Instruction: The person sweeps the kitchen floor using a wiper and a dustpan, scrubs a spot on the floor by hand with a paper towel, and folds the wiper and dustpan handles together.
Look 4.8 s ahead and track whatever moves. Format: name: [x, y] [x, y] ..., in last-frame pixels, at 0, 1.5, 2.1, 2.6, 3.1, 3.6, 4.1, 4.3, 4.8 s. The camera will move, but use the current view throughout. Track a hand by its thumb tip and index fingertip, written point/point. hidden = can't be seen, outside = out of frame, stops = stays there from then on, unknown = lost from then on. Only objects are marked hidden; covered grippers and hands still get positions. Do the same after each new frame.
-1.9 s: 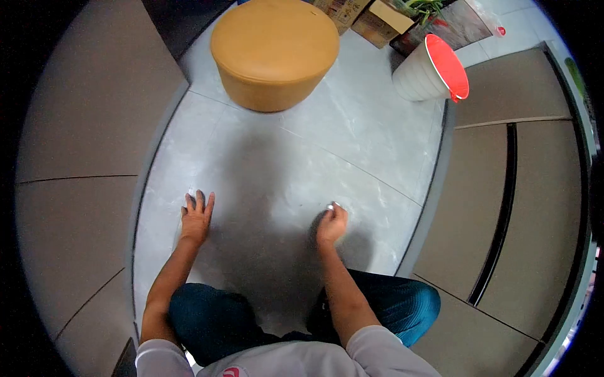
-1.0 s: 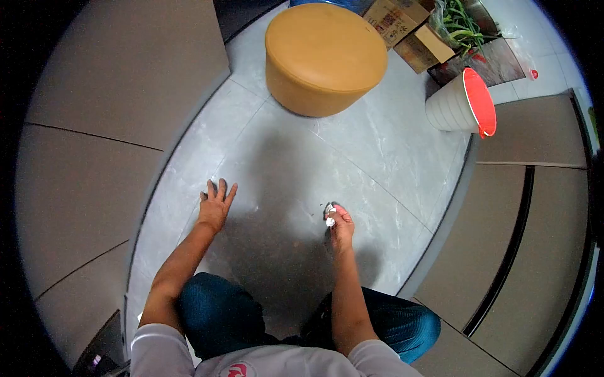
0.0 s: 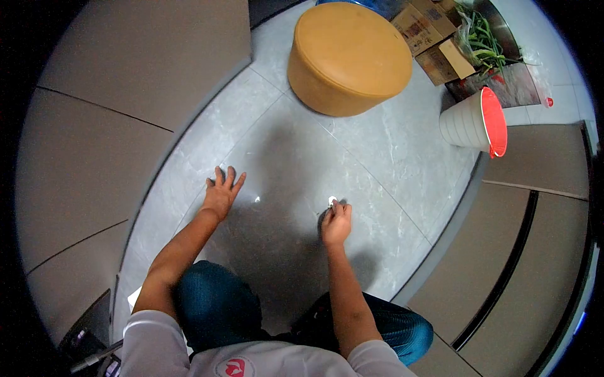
crumpled white paper towel: [332, 201] [334, 123] [262, 156] [252, 234] [250, 223] [270, 183] [287, 207] [262, 222] [295, 208]
left hand: [224, 204]/[244, 174] [226, 196]/[243, 174] [230, 198]/[243, 174] [232, 193]/[244, 174] [214, 208]/[202, 167] stops
right hand: [331, 211]/[336, 202] [332, 128]/[335, 126] [269, 161]/[268, 156] [258, 239]/[257, 233] [255, 219]/[259, 218] [276, 189]/[276, 185] [286, 217]/[288, 215] [269, 230]/[269, 225] [298, 215]/[299, 210]

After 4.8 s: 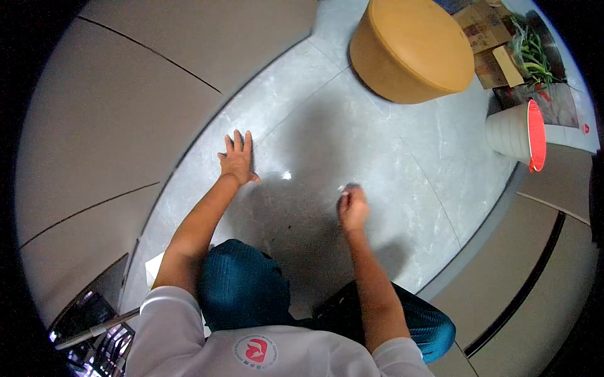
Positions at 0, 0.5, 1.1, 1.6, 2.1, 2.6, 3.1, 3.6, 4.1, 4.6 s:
crumpled white paper towel: [343, 189] [286, 225] [298, 210] [309, 197] [411, 173] [570, 163] hidden hidden hidden hidden
right hand: [344, 198]/[346, 192] [292, 232]/[294, 228] [276, 239]/[275, 232] [314, 204]/[313, 198] [414, 175]/[417, 173] [567, 167]/[573, 168] [414, 260]/[410, 254] [406, 295]/[401, 288] [389, 336]/[378, 331] outside/[396, 375]

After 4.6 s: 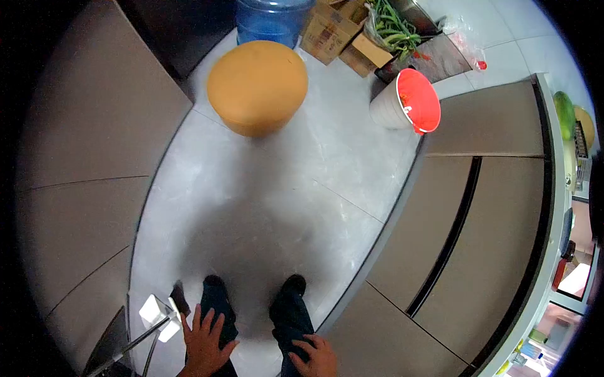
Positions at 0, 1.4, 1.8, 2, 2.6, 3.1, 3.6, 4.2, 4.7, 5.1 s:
floor wiper with white grip: [137, 341] [137, 341] [137, 341] [137, 341] [137, 341] [130, 333] outside hidden hidden outside
left hand: [237, 339]/[220, 314] outside outside outside unknown
right hand: [297, 350]/[300, 340] outside/[329, 376] outside unknown

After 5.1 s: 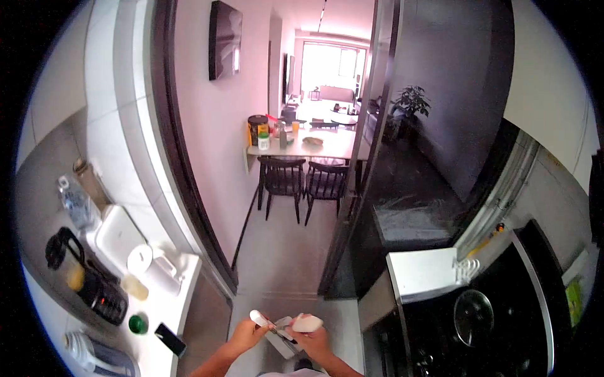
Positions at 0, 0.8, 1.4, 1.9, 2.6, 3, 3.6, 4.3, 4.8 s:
white long-handled dustpan: [279, 339] [280, 272] [303, 242] [331, 228] [366, 211] [383, 203] [397, 182] [390, 160] [378, 149]
floor wiper with white grip: [291, 330] [282, 211] [311, 176] [350, 163] [398, 156] [408, 155] [411, 146] [399, 128] [385, 119]
left hand: [272, 329]/[268, 325] [273, 204]/[268, 206] [305, 169]/[304, 168] [340, 153]/[339, 154] [381, 148]/[378, 149] [397, 138]/[395, 140] [410, 126]/[408, 127] [399, 113]/[397, 113] [385, 109]/[383, 109]
right hand: [288, 331]/[294, 323] [277, 189]/[279, 186] [310, 153]/[313, 151] [346, 142]/[348, 141] [403, 134]/[403, 136] [407, 138]/[406, 138] [410, 129]/[409, 132] [401, 114]/[398, 117] [387, 107]/[383, 110]

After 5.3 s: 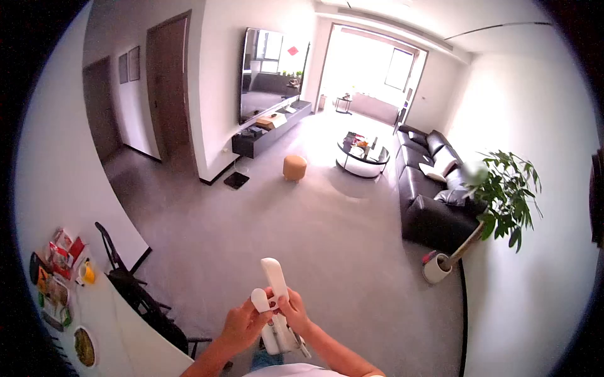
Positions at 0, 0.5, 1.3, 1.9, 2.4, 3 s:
white long-handled dustpan: [277, 333] [220, 217] [178, 147] [154, 127] [144, 119] [126, 122]
floor wiper with white grip: [286, 316] [232, 215] [184, 150] [158, 132] [147, 124] [131, 122]
left hand: [269, 313]/[266, 295] [224, 201]/[217, 198] [173, 141]/[174, 142] [154, 123]/[154, 123] [142, 116]/[142, 118] [129, 116]/[128, 117]
right hand: [279, 297]/[265, 293] [230, 196]/[224, 199] [181, 140]/[177, 148] [160, 125]/[156, 133] [147, 118]/[143, 125] [131, 116]/[129, 124]

